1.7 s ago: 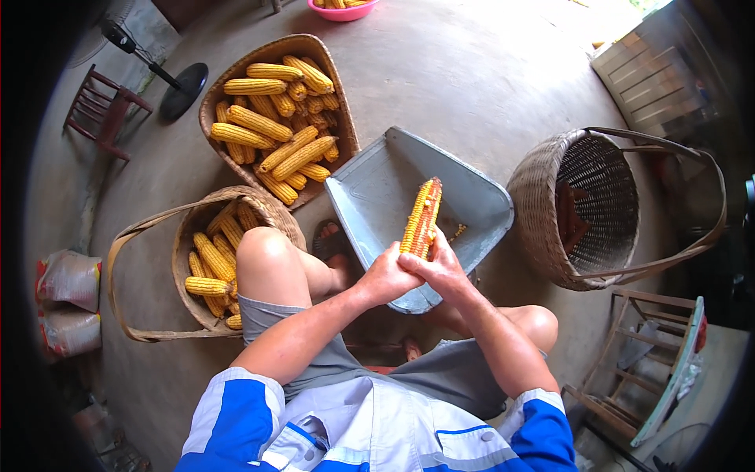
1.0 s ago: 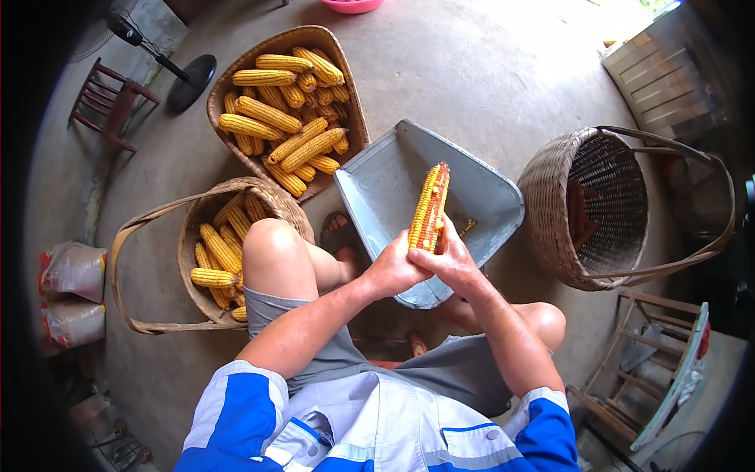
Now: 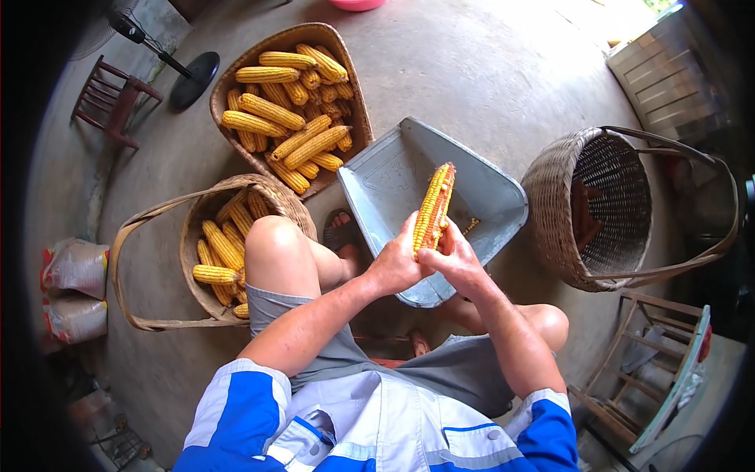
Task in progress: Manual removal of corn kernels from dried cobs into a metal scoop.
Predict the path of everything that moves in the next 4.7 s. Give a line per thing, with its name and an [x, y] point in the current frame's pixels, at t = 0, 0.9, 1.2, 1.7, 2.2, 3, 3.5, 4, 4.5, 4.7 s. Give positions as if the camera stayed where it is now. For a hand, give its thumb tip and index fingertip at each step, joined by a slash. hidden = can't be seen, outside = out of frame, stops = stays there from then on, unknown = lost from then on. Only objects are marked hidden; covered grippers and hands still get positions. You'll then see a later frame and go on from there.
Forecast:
partly shelled yellow corn cob: [433, 214] [439, 215] [444, 216] [446, 216] [447, 213] [457, 215] [459, 211] [453, 218] stops
left hand: [440, 261]/[420, 207] [443, 264]/[429, 209] [441, 268]/[425, 211] [440, 264]/[433, 212] [444, 260]/[440, 214] [454, 257]/[448, 216] [453, 251]/[454, 217] [451, 245]/[445, 243] [458, 264]/[446, 231] [458, 260]/[453, 237]
right hand: [419, 253]/[427, 216] [431, 245]/[433, 216] [428, 238]/[435, 219] [427, 241]/[432, 222] [436, 229]/[436, 216] [454, 221]/[448, 221] [460, 226]/[451, 219] [454, 223]/[448, 228] [446, 235]/[443, 231] [452, 233]/[446, 227]

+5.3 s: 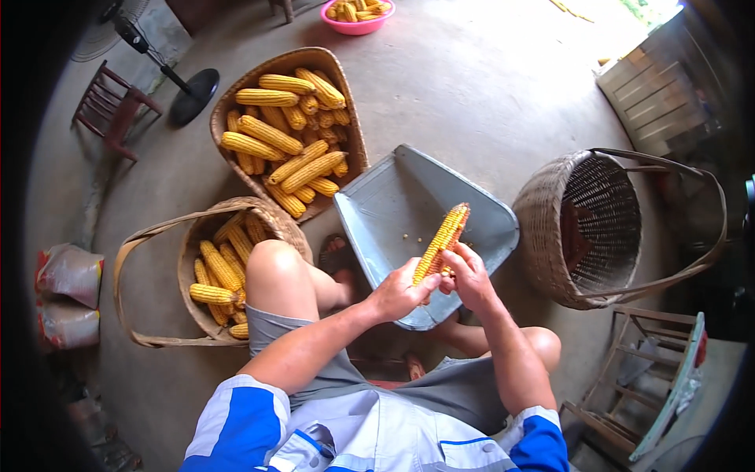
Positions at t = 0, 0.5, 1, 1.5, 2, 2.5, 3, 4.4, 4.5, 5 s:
partly shelled yellow corn cob: [440, 247] [445, 255] [446, 257] [445, 258] [443, 261] [437, 268] [441, 268] [440, 265] [439, 263] [437, 258]
left hand: [440, 278]/[438, 269] [443, 289]/[434, 270] [442, 289]/[432, 277] [445, 290]/[437, 283] [441, 295]/[437, 291] [445, 294]/[434, 284] [443, 293]/[438, 280] [443, 293]/[434, 280] [444, 291]/[435, 278] [442, 286]/[434, 273]
right hand: [447, 251]/[438, 251] [450, 252]/[443, 256] [451, 246]/[444, 251] [458, 243]/[448, 249] [459, 248]/[449, 249] [444, 249]/[440, 252] [453, 249]/[447, 253] [463, 243]/[451, 247] [462, 244]/[449, 246] [450, 249]/[443, 248]

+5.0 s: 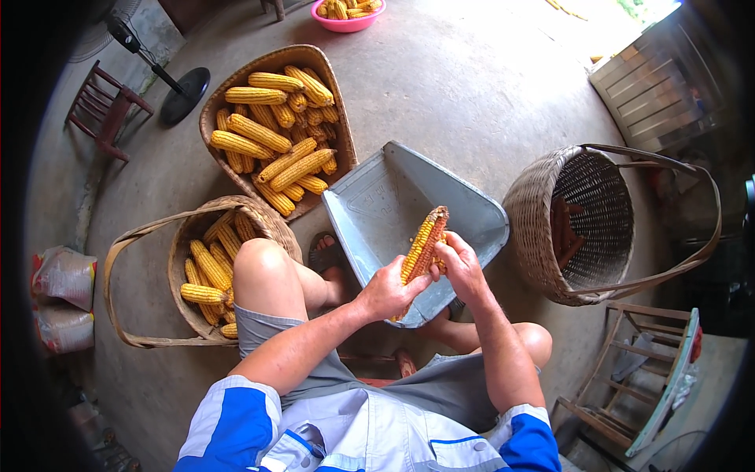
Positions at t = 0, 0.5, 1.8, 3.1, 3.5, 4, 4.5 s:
partly shelled yellow corn cob: [422, 251] [428, 249] [427, 250] [433, 251] [433, 251] [430, 250] [437, 247]
left hand: [428, 280]/[420, 267] [430, 285]/[422, 272] [429, 291]/[431, 277] [429, 292]/[427, 274] [430, 292]/[425, 272] [429, 290]/[420, 267] [425, 290]/[420, 274]
right hand: [435, 242]/[428, 241] [431, 243]/[431, 239] [440, 243]/[432, 242] [458, 231]/[443, 235] [456, 233]/[441, 235] [418, 253]/[422, 245] [429, 248]/[426, 249]

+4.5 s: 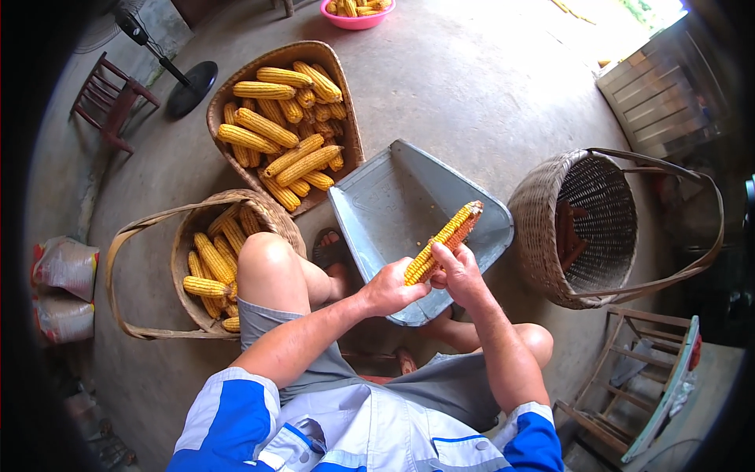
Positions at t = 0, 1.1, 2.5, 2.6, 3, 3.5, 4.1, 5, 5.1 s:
partly shelled yellow corn cob: [441, 245] [436, 242] [431, 235] [429, 233] [433, 233] [425, 231] stops
left hand: [429, 288]/[424, 273] [425, 285]/[413, 264] [428, 287]/[429, 237] [425, 287]/[429, 235] [429, 283]/[436, 242] [418, 244]/[433, 244] [415, 243]/[427, 253] stops
right hand: [433, 247]/[431, 248] [416, 259]/[425, 244] [420, 268]/[425, 238] [412, 275]/[426, 232] [422, 274]/[434, 229] [417, 277]/[427, 227] [413, 270]/[425, 230] stops

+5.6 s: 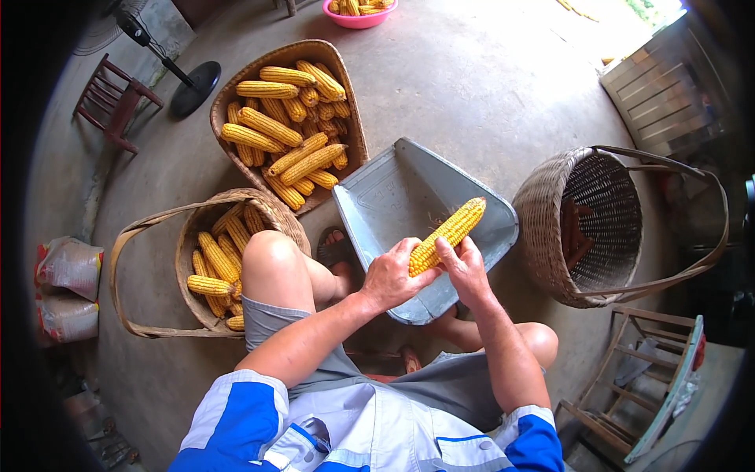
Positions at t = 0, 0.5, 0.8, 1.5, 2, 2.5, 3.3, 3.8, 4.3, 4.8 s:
partly shelled yellow corn cob: [445, 238] [449, 230] [448, 241] [442, 236] [442, 237] [444, 239] [435, 229] [431, 227] [436, 240] [420, 243]
left hand: [438, 268]/[419, 246] [440, 264]/[435, 268] [434, 267]/[432, 274] [424, 266]/[427, 271] [422, 267]/[426, 277] [421, 260]/[425, 272] [442, 259]/[441, 256] [433, 251]/[441, 252] [434, 248]/[437, 255] [408, 242]/[416, 249]
right hand: [440, 240]/[439, 234] [453, 237]/[441, 228] [447, 232]/[440, 234] [437, 226]/[435, 231] [435, 227]/[435, 230] [446, 227]/[436, 231] [427, 282]/[439, 246] [427, 270]/[431, 255] [428, 280]/[429, 263] [412, 287]/[419, 268]

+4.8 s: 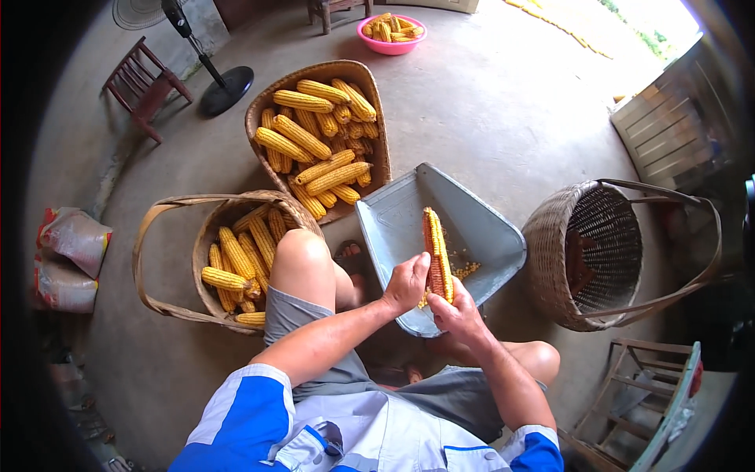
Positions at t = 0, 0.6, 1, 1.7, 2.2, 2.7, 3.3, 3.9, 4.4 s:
partly shelled yellow corn cob: [438, 257] [436, 273] [437, 277] [428, 288] [428, 290] [427, 289] [429, 288] [452, 280] [424, 281]
left hand: [427, 255]/[433, 264] [429, 261]/[433, 270] [430, 258]/[436, 268] [430, 253]/[431, 267] [428, 246]/[428, 262] [423, 243]/[426, 258] [425, 252]/[426, 261] [442, 272]/[432, 256] [225, 261]/[211, 235]
right hand: [428, 297]/[435, 281] [417, 315]/[428, 299] [416, 318]/[429, 301] [406, 326]/[425, 312] [405, 328]/[425, 317] [405, 328]/[424, 315] [406, 326]/[424, 315] [429, 312]/[436, 305] [411, 318]/[418, 311]

